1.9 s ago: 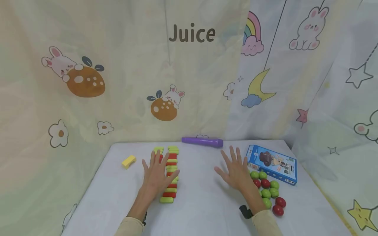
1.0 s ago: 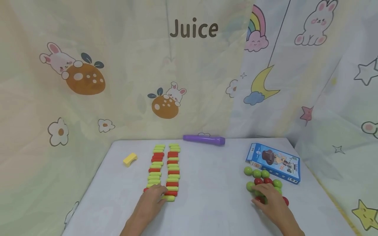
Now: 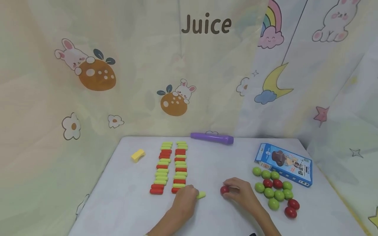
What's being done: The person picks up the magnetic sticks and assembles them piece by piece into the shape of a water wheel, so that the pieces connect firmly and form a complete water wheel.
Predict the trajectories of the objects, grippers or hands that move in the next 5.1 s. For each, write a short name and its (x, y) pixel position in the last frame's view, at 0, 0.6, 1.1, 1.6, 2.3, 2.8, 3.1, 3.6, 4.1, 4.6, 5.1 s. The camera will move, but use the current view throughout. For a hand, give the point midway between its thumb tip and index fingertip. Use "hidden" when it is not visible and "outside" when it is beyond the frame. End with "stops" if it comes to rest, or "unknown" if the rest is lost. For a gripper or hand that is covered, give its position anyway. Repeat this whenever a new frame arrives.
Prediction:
red magnetic ball: (224, 191) (220, 186) (221, 187) (220, 188) (218, 184) (213, 187) (214, 187) (212, 189) stops
green magnetic stick: (200, 195) (210, 187) (211, 185) (210, 184) (210, 178) (209, 178) (209, 178) (215, 182) (216, 185) (217, 186) (220, 188)
red magnetic stick: (175, 191) (175, 191) (179, 191) (181, 192) (210, 187) (203, 187) (203, 187) (204, 183) (205, 182) (207, 181) (212, 180)
green magnetic stick: (179, 186) (179, 186) (179, 186) (179, 186) (179, 186) (179, 187) (180, 187) (181, 190) (199, 189) (200, 186) (202, 182)
left hand: (198, 200) (209, 188) (179, 192) (182, 194) (209, 189) (196, 185) (178, 189) (181, 192) (197, 190) (191, 184) (180, 186)
right hand: (225, 191) (220, 187) (222, 187) (221, 189) (218, 186) (219, 181) (214, 178) (216, 182) (218, 185) (219, 186) (220, 189)

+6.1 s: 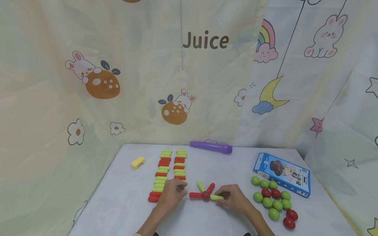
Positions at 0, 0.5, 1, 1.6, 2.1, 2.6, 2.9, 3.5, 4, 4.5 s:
green magnetic stick: (217, 197) (214, 204) (213, 204) (209, 204) (205, 205) stops
red magnetic stick: (211, 188) (214, 194) (215, 194) (215, 195) stops
green magnetic stick: (201, 187) (207, 187) (207, 186) (209, 187) (212, 190) stops
red magnetic stick: (196, 195) (197, 189) (198, 188) (199, 188) (202, 186) stops
green magnetic stick: (179, 186) (179, 187) (191, 194) (195, 194) (195, 190) stops
green magnetic stick: (180, 181) (180, 181) (180, 181) (180, 181) (182, 184) (187, 193) (195, 196) stops
red magnetic ball: (289, 224) (289, 224) (289, 224) (289, 224) (289, 224) (289, 224) (289, 224) (289, 222) (289, 221) (275, 228)
left hand: (189, 190) (178, 188) (190, 196) (192, 193) (180, 188) (186, 195) (195, 198) (196, 204) (197, 201) (196, 200)
right hand: (216, 200) (217, 199) (218, 196) (218, 198) (215, 203) (213, 203) (214, 201) (247, 193) (294, 229) (276, 234)

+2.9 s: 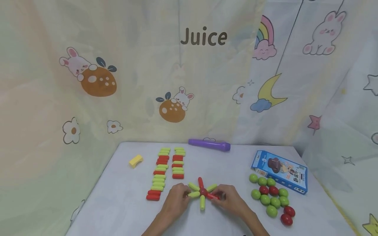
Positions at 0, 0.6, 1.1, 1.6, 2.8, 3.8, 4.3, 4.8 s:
green magnetic stick: (203, 203) (204, 204) (204, 203) (204, 203) (199, 203) (198, 198) (197, 197) (196, 192)
red magnetic stick: (213, 197) (213, 195) (213, 196) (214, 196) (211, 202) (210, 203) (209, 202) (204, 202)
green magnetic stick: (211, 187) (210, 185) (212, 186) (212, 186) (215, 191) (216, 195) (216, 195) (214, 199)
red magnetic stick: (201, 183) (199, 183) (201, 182) (202, 182) (207, 182) (210, 184) (210, 184) (214, 188)
green magnetic stick: (194, 187) (194, 190) (194, 188) (195, 188) (198, 184) (201, 182) (202, 181) (207, 181)
green magnetic stick: (194, 195) (195, 198) (195, 196) (195, 195) (195, 191) (196, 188) (196, 186) (199, 183)
red magnetic ball: (286, 220) (286, 219) (286, 218) (273, 225) (220, 212) (215, 215) (212, 215) (201, 214)
green magnetic ball: (256, 194) (256, 194) (256, 194) (256, 194) (256, 194) (231, 195) (226, 198) (222, 209)
left hand: (193, 197) (195, 202) (195, 200) (195, 198) (194, 192) (199, 203) (198, 200) (195, 194)
right hand: (212, 199) (246, 190) (291, 226) (273, 231) (258, 197) (232, 196) (230, 198) (262, 189)

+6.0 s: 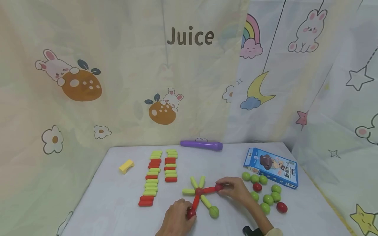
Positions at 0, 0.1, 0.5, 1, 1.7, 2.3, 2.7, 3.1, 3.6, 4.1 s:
green magnetic stick: (188, 191) (189, 191) (192, 183) (191, 183) (195, 180) (196, 180) (197, 179) (197, 180) (205, 186) (207, 185)
red magnetic stick: (196, 203) (195, 202) (193, 194) (192, 195) (190, 191) (190, 189) (190, 189) (191, 189) (196, 192) (196, 189)
green magnetic stick: (206, 201) (205, 201) (202, 200) (201, 198) (196, 199) stops
red magnetic stick: (209, 190) (209, 190) (210, 192) (210, 193) (207, 197) (206, 197) (206, 197) (206, 199) (207, 208) (205, 207)
green magnetic stick: (202, 182) (202, 181) (207, 182) (208, 182) (210, 186) (210, 189) (211, 190) (211, 192) (214, 202) (213, 203)
green magnetic stick: (194, 183) (194, 182) (200, 179) (201, 178) (205, 180) (206, 180) (206, 181) (207, 182) (214, 191) (215, 193)
red magnetic ball: (191, 212) (189, 211) (186, 207) (182, 201) (180, 192) (179, 189) (180, 189) (180, 188) (186, 187) (188, 183)
green magnetic ball: (214, 212) (212, 212) (203, 213) (204, 212) (193, 210) (191, 208) (193, 209) hidden hidden hidden
red magnetic ball: (219, 187) (219, 189) (220, 196) (221, 196) (215, 206) (214, 208) (213, 208) (212, 211) (210, 222) (205, 221)
green magnetic ball: (255, 196) (255, 196) (253, 196) (252, 197) (219, 184) (220, 191) (220, 191) (221, 194) (225, 209) (223, 212)
red magnetic ball: (257, 187) (257, 187) (257, 187) (257, 187) (257, 187) (257, 187) (256, 185) (246, 186) (223, 185) (224, 189)
left hand: (196, 216) (195, 214) (193, 204) (205, 218) (195, 215) (196, 211) (197, 208) (197, 206) (196, 209) (196, 205)
right hand: (219, 189) (219, 190) (236, 187) (248, 199) (221, 184) (229, 185) (255, 187) (246, 188) (225, 186) (226, 191)

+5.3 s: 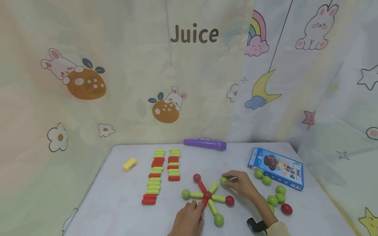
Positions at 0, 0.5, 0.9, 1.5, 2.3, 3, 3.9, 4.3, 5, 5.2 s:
green magnetic stick: (197, 195) (197, 192) (197, 191) (197, 192) (199, 191) (199, 192) (199, 189) (198, 189) (199, 185) (200, 184)
red magnetic stick: (204, 204) (202, 203) (200, 203) (200, 204) (200, 203) (201, 203) (198, 201) (198, 201) (198, 198) (198, 196)
green magnetic stick: (213, 206) (210, 207) (210, 207) (210, 208) (210, 208) (210, 208) (207, 207) (207, 207) (205, 205) (204, 204)
green magnetic stick: (219, 198) (218, 201) (218, 201) (218, 201) (219, 202) (218, 201) (217, 203) (218, 206) (215, 205) (215, 205)
red magnetic ball: (197, 178) (201, 176) (202, 176) (202, 176) (202, 175) (203, 175) (207, 175) (207, 175) (211, 174) (214, 174)
green magnetic ball: (186, 194) (187, 189) (187, 188) (187, 188) (188, 187) (189, 186) (190, 184) (190, 183) (193, 180) (195, 178)
red magnetic ball: hidden hidden (192, 212) (192, 212) (192, 212) (192, 212) (188, 206) (188, 206) (187, 200) (187, 197)
green magnetic ball: (219, 220) (213, 221) (212, 222) (212, 222) (213, 222) (213, 222) (206, 220) (206, 220) (202, 217) (199, 216)
red magnetic ball: (230, 201) (228, 206) (229, 207) (229, 207) (229, 207) (229, 207) (227, 212) (226, 212) (224, 214) (221, 215)
green magnetic ball: (224, 181) (224, 184) (224, 186) hidden hidden hidden hidden hidden (231, 191) (232, 193)
red magnetic stick: (174, 178) (174, 178) (174, 178) (176, 179) (195, 178) (196, 180) (199, 179) (199, 179) (203, 177) (204, 176)
green magnetic stick: (174, 174) (174, 174) (174, 174) (174, 174) (174, 174) (174, 174) (174, 175) (175, 175) (179, 181) (185, 185)
left hand: (205, 220) (201, 216) (186, 192) (175, 184) (192, 183) (195, 186) (174, 179) (174, 180) (178, 185) (186, 189)
right hand: (225, 182) (225, 185) (222, 181) (205, 184) (206, 184) (207, 184) (206, 192) (203, 196) (204, 193) (204, 193)

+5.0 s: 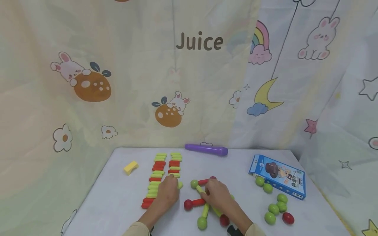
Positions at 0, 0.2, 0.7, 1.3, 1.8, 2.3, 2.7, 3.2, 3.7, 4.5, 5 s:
green magnetic stick: hidden hidden hidden hidden (218, 202) (219, 203) (219, 204) (219, 203) (218, 204) (218, 205) (210, 205)
green magnetic stick: (200, 190) (201, 189) (201, 189) (201, 189) (203, 188) (208, 186) stops
red magnetic stick: (198, 203) (198, 201) (198, 200) (198, 200) (198, 196) (201, 191) (201, 191) (201, 191) (201, 191) (200, 190) (201, 186)
green magnetic stick: (206, 210) (204, 209) (204, 209) (205, 209) (201, 206) (201, 201) (201, 201) (201, 201) (200, 201) (201, 201) (196, 194)
green magnetic stick: (216, 211) (215, 211) (216, 212) (216, 211) (211, 209) (210, 207) (210, 207) (210, 207) (209, 208) (208, 207) (200, 203)
red magnetic ball: (213, 179) (215, 179) (215, 179) (216, 179) (221, 183) (226, 187) (226, 187) (226, 187) (225, 188) (226, 188) (227, 195)
green magnetic ball: (194, 184) (196, 182) (196, 182) (196, 182) (199, 179) (207, 176) (207, 176) (208, 176) (208, 177) (209, 177) (215, 178)
red magnetic ball: (188, 205) (188, 202) (188, 203) (187, 199) (187, 194) (192, 186) (191, 186) (192, 186) (192, 185) (192, 185) (197, 177)
green magnetic ball: (202, 223) (200, 221) (200, 221) (199, 221) (193, 215) (191, 206) (191, 206) (191, 206) (190, 205) (191, 205) (185, 192)
red magnetic ball: (224, 220) (222, 222) (222, 222) (222, 221) (215, 222) (209, 221) (210, 220) (209, 220) (208, 221) (207, 220) (192, 212)
green magnetic ball: (232, 197) (233, 199) hidden hidden (229, 208) (229, 212) (229, 212) (229, 212) (228, 213) (227, 214) (215, 218)
red magnetic stick: (204, 182) (205, 181) (205, 181) (205, 181) (209, 180) (216, 181) (217, 181) (217, 182) (217, 182) (217, 182) (221, 187)
green magnetic stick: (180, 186) (186, 190) (193, 188) (192, 190) (193, 186) (200, 181) (200, 181) (200, 181) (201, 181) (201, 181) (206, 178)
green magnetic stick: (175, 175) (175, 175) (175, 175) (175, 175) (175, 175) (175, 175) (177, 177) (180, 183) (186, 192) (191, 193) (191, 185)
left hand: (179, 190) (187, 193) (193, 193) (192, 200) (188, 196) (176, 178) (175, 183) (178, 189) (186, 198) (196, 204) (187, 193)
right hand: (205, 198) (205, 198) (205, 198) (206, 198) (215, 192) (225, 193) (222, 195) (221, 193) (221, 194) (222, 194) (223, 200)

